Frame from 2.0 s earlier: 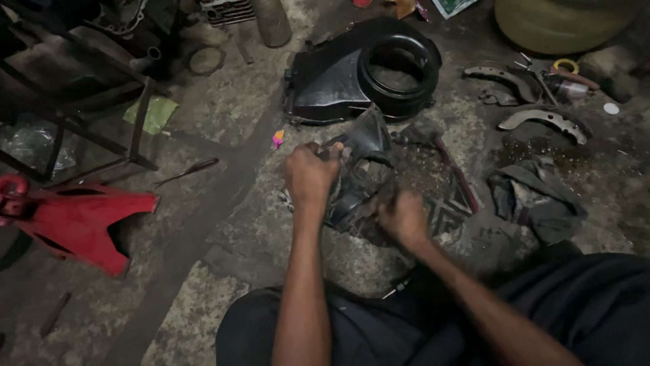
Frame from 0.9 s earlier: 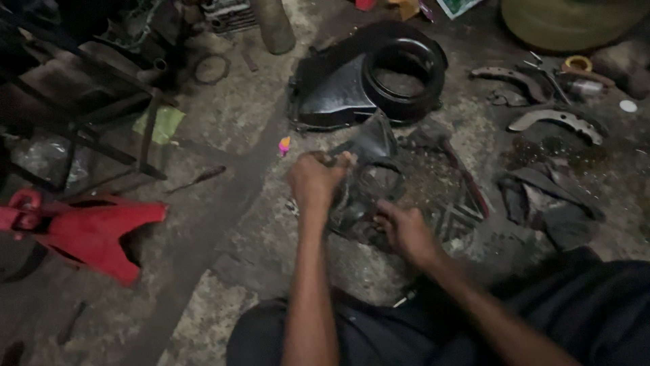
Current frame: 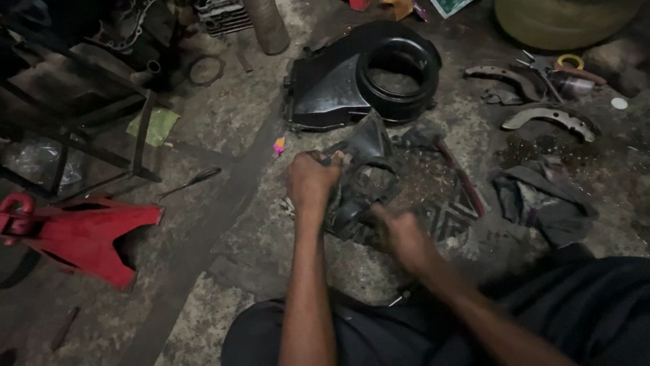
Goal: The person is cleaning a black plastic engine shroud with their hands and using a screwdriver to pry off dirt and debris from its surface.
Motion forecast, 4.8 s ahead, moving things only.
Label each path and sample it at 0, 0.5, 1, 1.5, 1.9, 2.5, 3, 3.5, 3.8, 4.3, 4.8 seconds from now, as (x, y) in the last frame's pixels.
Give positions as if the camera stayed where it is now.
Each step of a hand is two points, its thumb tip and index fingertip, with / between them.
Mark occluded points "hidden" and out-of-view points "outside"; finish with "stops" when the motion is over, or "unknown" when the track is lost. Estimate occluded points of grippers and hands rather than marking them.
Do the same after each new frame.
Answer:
dirty black plastic engine shroud: (362, 179) (359, 179) (357, 179) (360, 184) (361, 185) (356, 187) (354, 185) stops
left hand: (341, 157)/(319, 159) (337, 158)/(316, 161) (337, 157)/(313, 160) (341, 156)/(318, 160) (342, 156)/(322, 165) (319, 144)/(301, 161) stops
right hand: (385, 217)/(373, 217) (380, 215)/(377, 225) (371, 215)/(369, 230) (374, 221)/(369, 211) (390, 212)/(391, 199) (392, 196)/(393, 177) (393, 198)/(385, 176) (386, 199)/(390, 179) (393, 204)/(390, 182) (380, 202)/(373, 182) (381, 196)/(377, 181)

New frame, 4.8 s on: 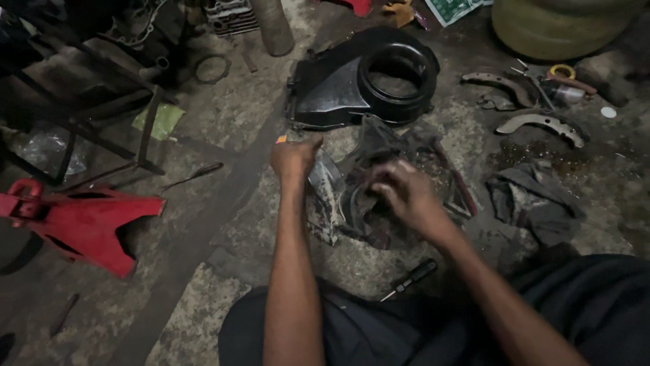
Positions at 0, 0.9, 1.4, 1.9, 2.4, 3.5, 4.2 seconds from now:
flat metal scraper blade: (366, 179) (382, 183) (375, 179) (376, 184) (375, 186) (379, 180) hidden
right hand: (378, 186)/(374, 172) (399, 191)/(392, 178) (394, 188)/(391, 169) (396, 196)/(386, 177) (396, 193)/(382, 176) (398, 193)/(385, 178) (377, 191)/(370, 175)

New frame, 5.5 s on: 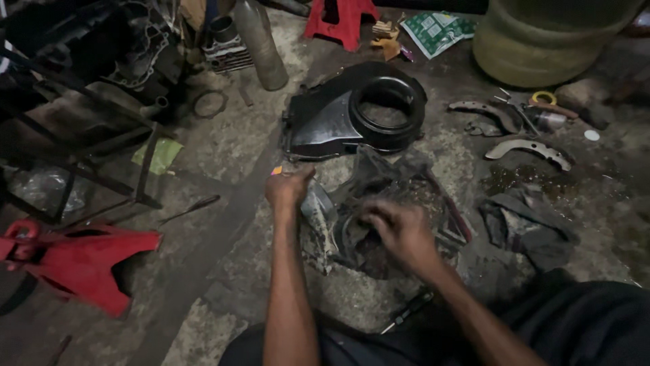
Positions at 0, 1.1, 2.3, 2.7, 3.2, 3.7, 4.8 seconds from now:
dirty black plastic engine shroud: (345, 209) (343, 209) (361, 213) (355, 212) (354, 209) (352, 209) (345, 208)
flat metal scraper blade: hidden hidden (415, 190) (371, 210) hidden hidden hidden
left hand: (312, 169)/(299, 185) (310, 169)/(294, 184) (328, 173)/(307, 185) (334, 177)/(314, 187) (322, 172)/(311, 183) (321, 171)/(311, 188) (316, 164)/(305, 181)
right hand: (372, 217)/(367, 204) (366, 222)/(359, 211) (419, 184)/(425, 177) (381, 198)/(382, 193) (371, 237)/(358, 218) (369, 210)/(376, 195) (349, 207)/(347, 195)

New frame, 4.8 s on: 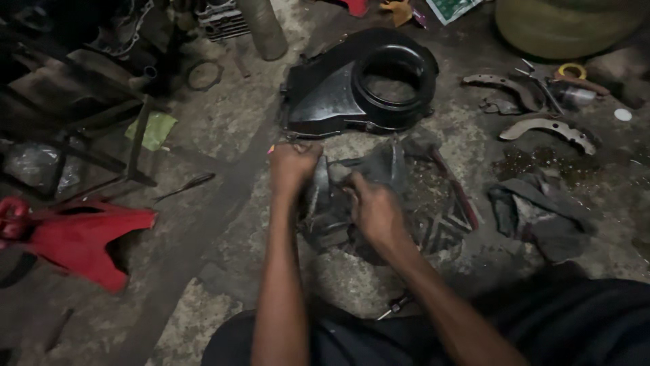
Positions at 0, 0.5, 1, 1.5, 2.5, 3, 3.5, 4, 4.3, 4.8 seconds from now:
dirty black plastic engine shroud: (347, 193) (347, 193) (349, 193) (347, 194) (349, 192) (348, 187) (351, 192) (353, 194) (356, 194) (361, 197)
flat metal scraper blade: hidden hidden hidden hidden hidden hidden (373, 185) (357, 191) (355, 190) (403, 225)
right hand: (351, 193)/(349, 181) (352, 190)/(361, 182) (347, 191)/(354, 178) (347, 191)/(347, 180) (352, 199)/(353, 180) (346, 200)/(350, 188) (378, 183)/(388, 174) (363, 200)/(363, 184) (361, 201)/(364, 185) (418, 224)/(424, 221)

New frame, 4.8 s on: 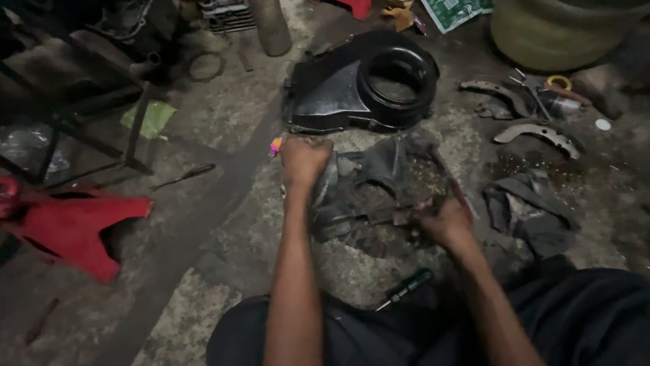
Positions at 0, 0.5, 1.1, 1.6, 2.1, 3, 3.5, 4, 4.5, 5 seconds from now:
dirty black plastic engine shroud: (361, 188) (361, 188) (364, 189) (382, 151) (397, 147) (367, 203) (360, 202) (359, 201) (361, 188) (362, 185)
flat metal scraper blade: (398, 217) (397, 214) (436, 197) hidden hidden (412, 155) (374, 184) (378, 182) (394, 164) (388, 161)
left hand: (326, 142)/(316, 152) (327, 140)/(316, 148) (337, 138)/(326, 149) (379, 166)/(368, 186) (394, 165)/(378, 183) (335, 159)/(326, 166) (335, 160)/(323, 165) (331, 158)/(322, 167) (330, 146)/(320, 157) (332, 147)/(323, 152)
right hand: (413, 216)/(419, 213) (408, 207)/(415, 210) (452, 177)/(459, 179) (503, 180)/(509, 183) (497, 180)/(501, 185) (410, 155)/(419, 150) (389, 171)/(399, 172) (385, 178)/(401, 166) (391, 167)/(405, 154) (383, 163)/(394, 150)

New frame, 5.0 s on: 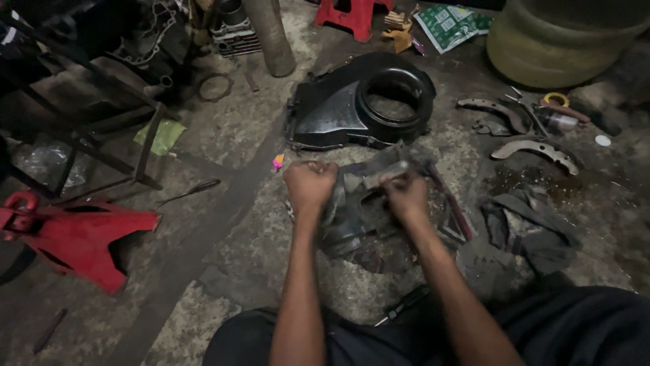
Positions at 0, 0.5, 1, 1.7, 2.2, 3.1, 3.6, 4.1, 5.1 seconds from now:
dirty black plastic engine shroud: (362, 199) (375, 190) (342, 179) (364, 154) (358, 165) (359, 151) (350, 153) (337, 142) (338, 151)
flat metal scraper blade: (388, 177) (451, 154) (473, 157) (403, 169) (380, 175) hidden hidden (405, 167) (420, 158)
left hand: (333, 163)/(324, 168) (304, 150)/(308, 172) (299, 176)/(320, 168) (313, 178)/(326, 166) (320, 183)/(328, 169) (317, 188)/(328, 173) (313, 190)/(324, 171) (297, 189)/(308, 172) (288, 174)/(308, 166)
right hand: (383, 179)/(393, 166) (453, 132)/(474, 122) (479, 159)/(486, 149) (409, 186)/(405, 162) (385, 191)/(387, 177) (395, 184)/(402, 176) (389, 198)/(400, 181) (413, 168)/(424, 154) (432, 160)/(435, 149)

